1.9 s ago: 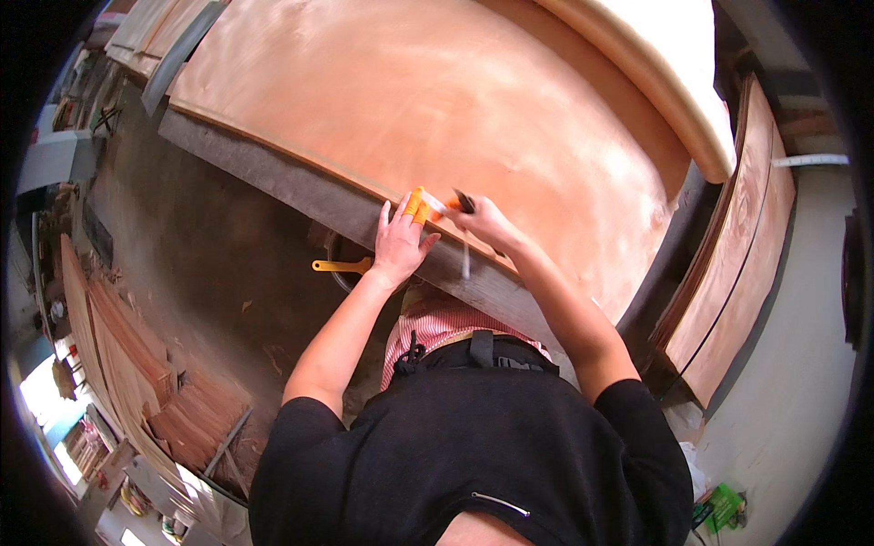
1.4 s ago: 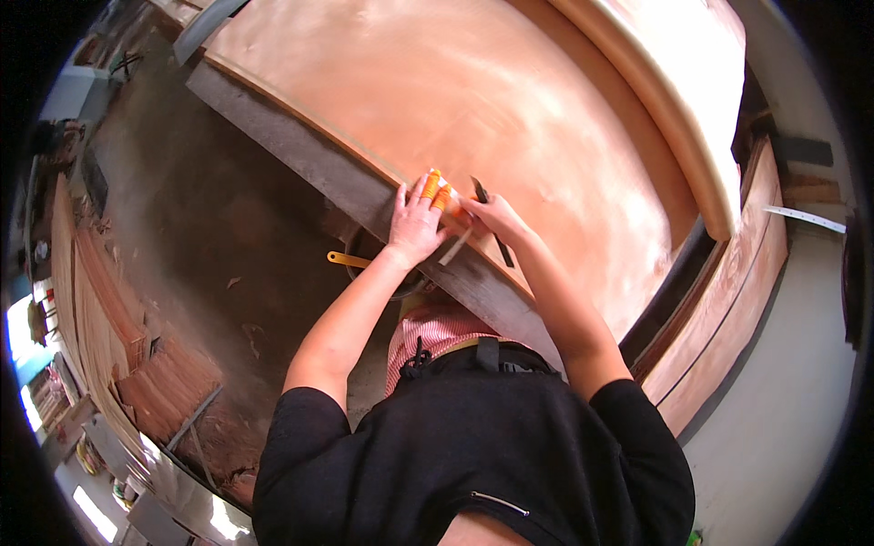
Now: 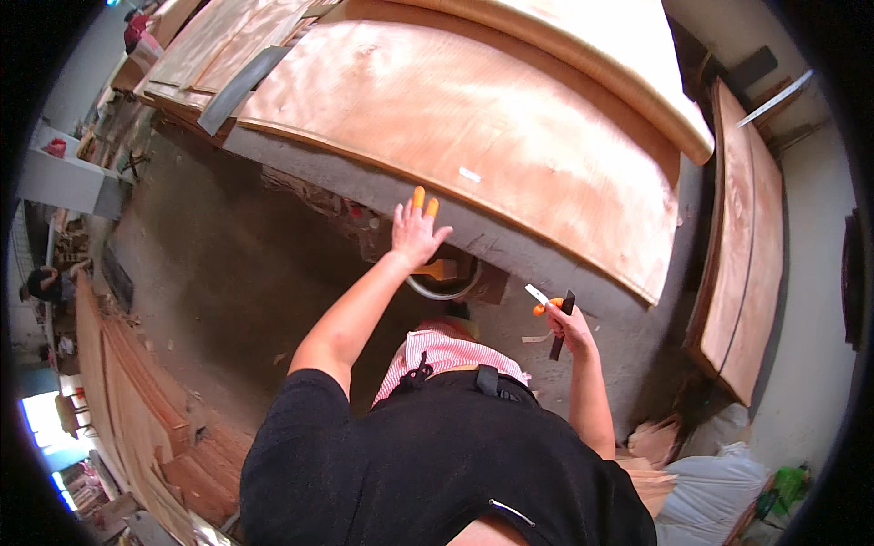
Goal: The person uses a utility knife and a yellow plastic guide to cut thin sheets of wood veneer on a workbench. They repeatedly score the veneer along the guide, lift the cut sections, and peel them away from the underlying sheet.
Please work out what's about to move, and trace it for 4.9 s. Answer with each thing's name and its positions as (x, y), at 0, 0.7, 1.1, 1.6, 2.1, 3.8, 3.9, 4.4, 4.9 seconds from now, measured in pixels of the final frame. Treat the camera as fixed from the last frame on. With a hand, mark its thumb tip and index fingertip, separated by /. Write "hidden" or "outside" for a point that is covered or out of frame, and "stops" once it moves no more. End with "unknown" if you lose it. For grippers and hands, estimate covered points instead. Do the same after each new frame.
black utility knife: (561, 325) (428, 212) (382, 162) (399, 149) (417, 121) (366, 181) (358, 178) (321, 139) (304, 131)
white tape strip: (541, 298) (406, 213) (360, 155) (365, 156) (394, 106) (350, 163) (341, 169) (306, 129) (294, 134)
left hand: (449, 230)/(431, 203) (339, 224)/(333, 206) (342, 168)/(339, 140) (348, 185)/(350, 150) (357, 153)/(360, 134) (305, 147)/(296, 126) (308, 147)/(300, 130) (288, 163)/(291, 139) (281, 159)/(289, 132)
right hand: (547, 304)/(544, 311) (407, 211)/(409, 218) (362, 151)/(365, 162) (377, 152)/(382, 159) (398, 111)/(395, 119) (352, 169)/(349, 177) (344, 175)/(341, 183) (308, 132)/(307, 141) (292, 134)/(300, 140)

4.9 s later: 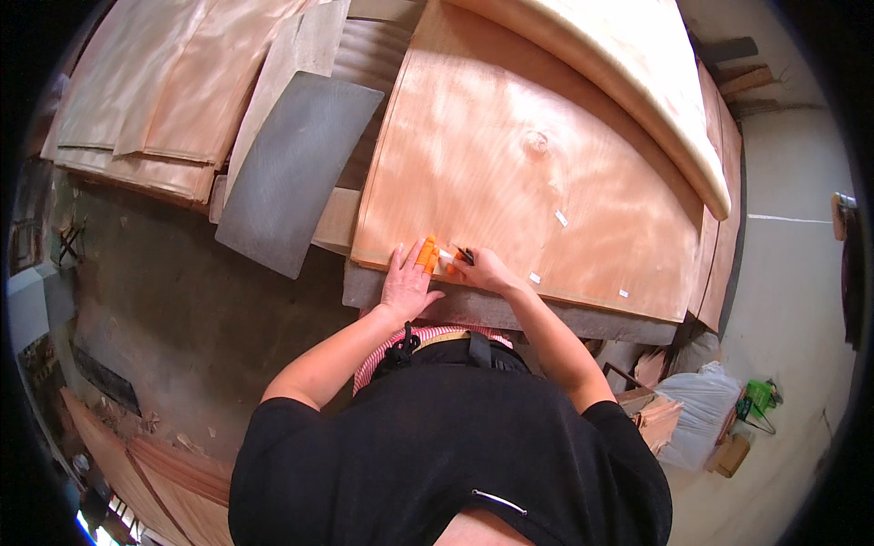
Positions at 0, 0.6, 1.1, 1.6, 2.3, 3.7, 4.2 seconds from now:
black utility knife: (467, 257) (469, 155) (505, 160) (571, 277) (581, 265) (564, 308) (594, 341)
white tape strip: (447, 257) (446, 154) (464, 154) (581, 247) (578, 243) (575, 275) (587, 324)
large thin wood veneer sheet: hidden hidden hidden (619, 24) (616, 32) (601, 141) (554, 182)
left hand: (442, 295)/(433, 251) (444, 202)/(434, 173) (443, 197)/(436, 157) (494, 31)/outside (474, 28)/(466, 11) (344, 75)/(393, 99) (500, 217)/(494, 194)
right hand: (453, 262)/(460, 266) (453, 159)/(451, 167) (476, 157)/(480, 163) (583, 252)/(575, 251) (579, 248)/(571, 249) (576, 280)/(566, 276) (587, 329)/(577, 327)

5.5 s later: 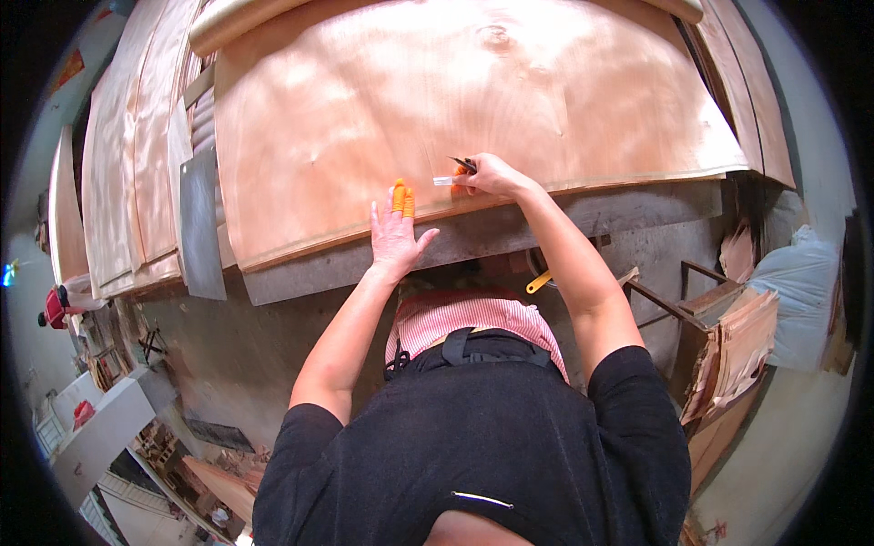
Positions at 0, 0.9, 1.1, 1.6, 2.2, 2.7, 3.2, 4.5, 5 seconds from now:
black utility knife: (467, 167) (455, 163) (480, 158) (551, 314) (569, 375) (597, 368) (658, 368) hidden hidden
left hand: (436, 231)/(407, 191) (462, 227)/(434, 189) (465, 222)/(435, 187) (477, 209)/(455, 171) (405, 311)/(399, 286) (492, 328)/(488, 306) (599, 333)/(593, 308) (655, 177)/(648, 141) (664, 173)/(652, 140)
right hand: (456, 179)/(462, 183) (451, 182)/(461, 184) (475, 173)/(484, 171) (545, 297)/(526, 286) (556, 370)/(546, 379) (595, 354)/(585, 365) (661, 357)/(654, 364) unknown

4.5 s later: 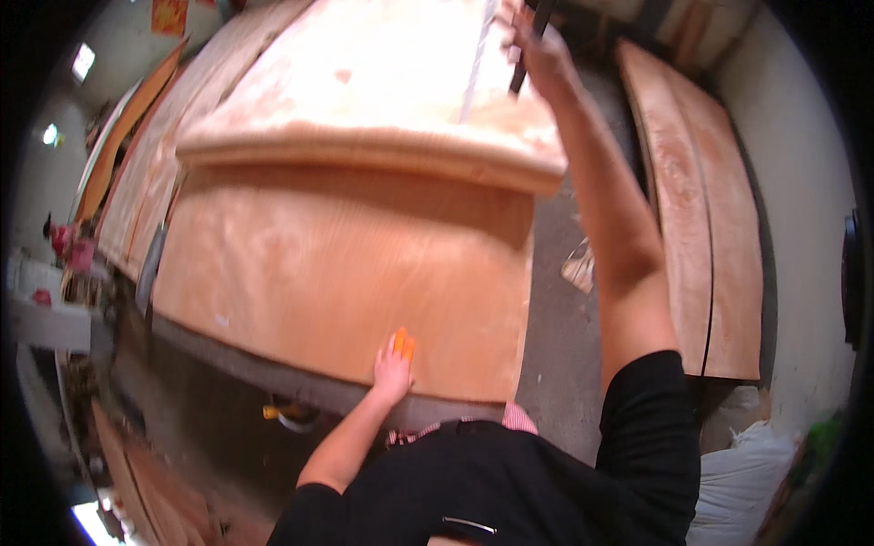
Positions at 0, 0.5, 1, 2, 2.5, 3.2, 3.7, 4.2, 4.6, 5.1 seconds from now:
black utility knife: (530, 48) (628, 79) (698, 117) (420, 347) (388, 321) (341, 279) (354, 267) (322, 318) (329, 322) (375, 297)
white tape strip: (477, 68) (573, 90) (647, 120) (413, 355) (381, 328) (341, 285) (352, 281) (312, 319) (321, 325) (366, 301)
left hand: (414, 377)/(413, 341) (424, 376)/(420, 340) (418, 379)/(417, 347) (388, 357)/(393, 350) (326, 293)/(301, 277) (318, 294)/(317, 283) (321, 296)/(310, 283) (300, 338)/(288, 327) (303, 341)/(301, 330) (315, 345)/(306, 331)

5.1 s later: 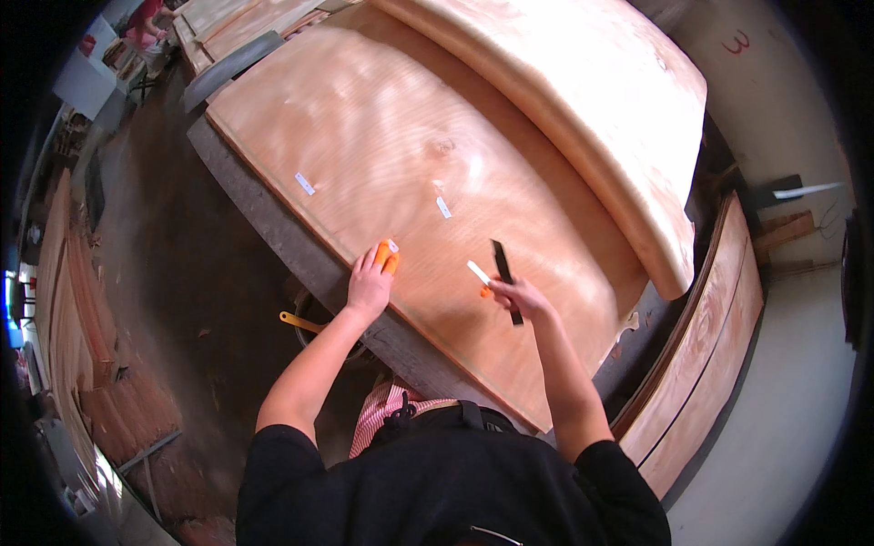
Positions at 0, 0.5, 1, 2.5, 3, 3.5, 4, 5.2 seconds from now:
black utility knife: (507, 283) (557, 397) (576, 423) (577, 424) (569, 430) (582, 431) (606, 436) (512, 380)
white tape strip: (481, 274) (555, 379) (577, 405) (582, 404) (576, 410) (589, 411) (607, 414) (494, 385)
large thin wood veneer sheet: hidden (552, 119) (552, 119) (563, 179) (548, 180) (515, 221) (514, 273) (477, 252)
left hand: (394, 281)/(394, 261) (461, 311)/(458, 288) (620, 241)/(642, 214) (643, 299)/(645, 276) (666, 230)/(656, 201) (576, 337)/(588, 308) (535, 389)/(530, 363) (482, 413)/(494, 377)
right hand: (490, 285)/(488, 294) (556, 388)/(545, 389) (576, 415)/(569, 410) (580, 414)/(575, 411) (573, 420)/(568, 416) (586, 421)/(581, 417) (604, 427)/(597, 423) (501, 390)/(497, 394)

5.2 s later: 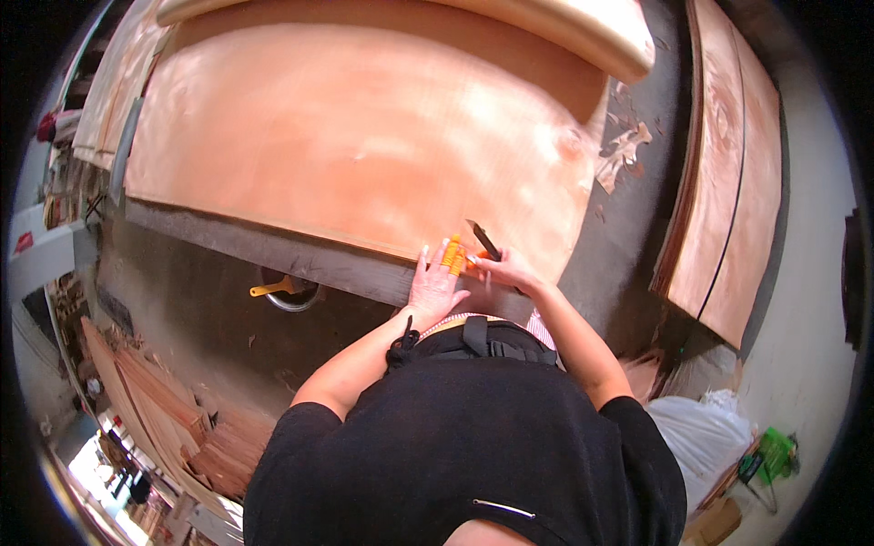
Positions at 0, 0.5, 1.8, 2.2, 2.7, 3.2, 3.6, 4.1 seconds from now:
black utility knife: (489, 246) (530, 205) (509, 191) (577, 258) (555, 348) (517, 341) (480, 337) (375, 291)
white tape strip: (471, 259) (514, 220) (491, 200) (557, 239) (551, 319) (503, 319) (456, 322) (363, 293)
left hand: (469, 295)/(462, 251) (472, 291)/(467, 251) (478, 248)/(470, 202) (452, 260)/(449, 218) (460, 285)/(463, 241) (398, 329)/(382, 294) (345, 386)/(323, 363) (280, 335)/(269, 313)
right hand: (479, 261)/(481, 268) (520, 222)/(521, 227) (515, 203)/(517, 208) (564, 248)/(555, 247) (552, 329)/(545, 323) (509, 334)/(502, 327) (470, 332)/(467, 335) (369, 302)/(371, 305)

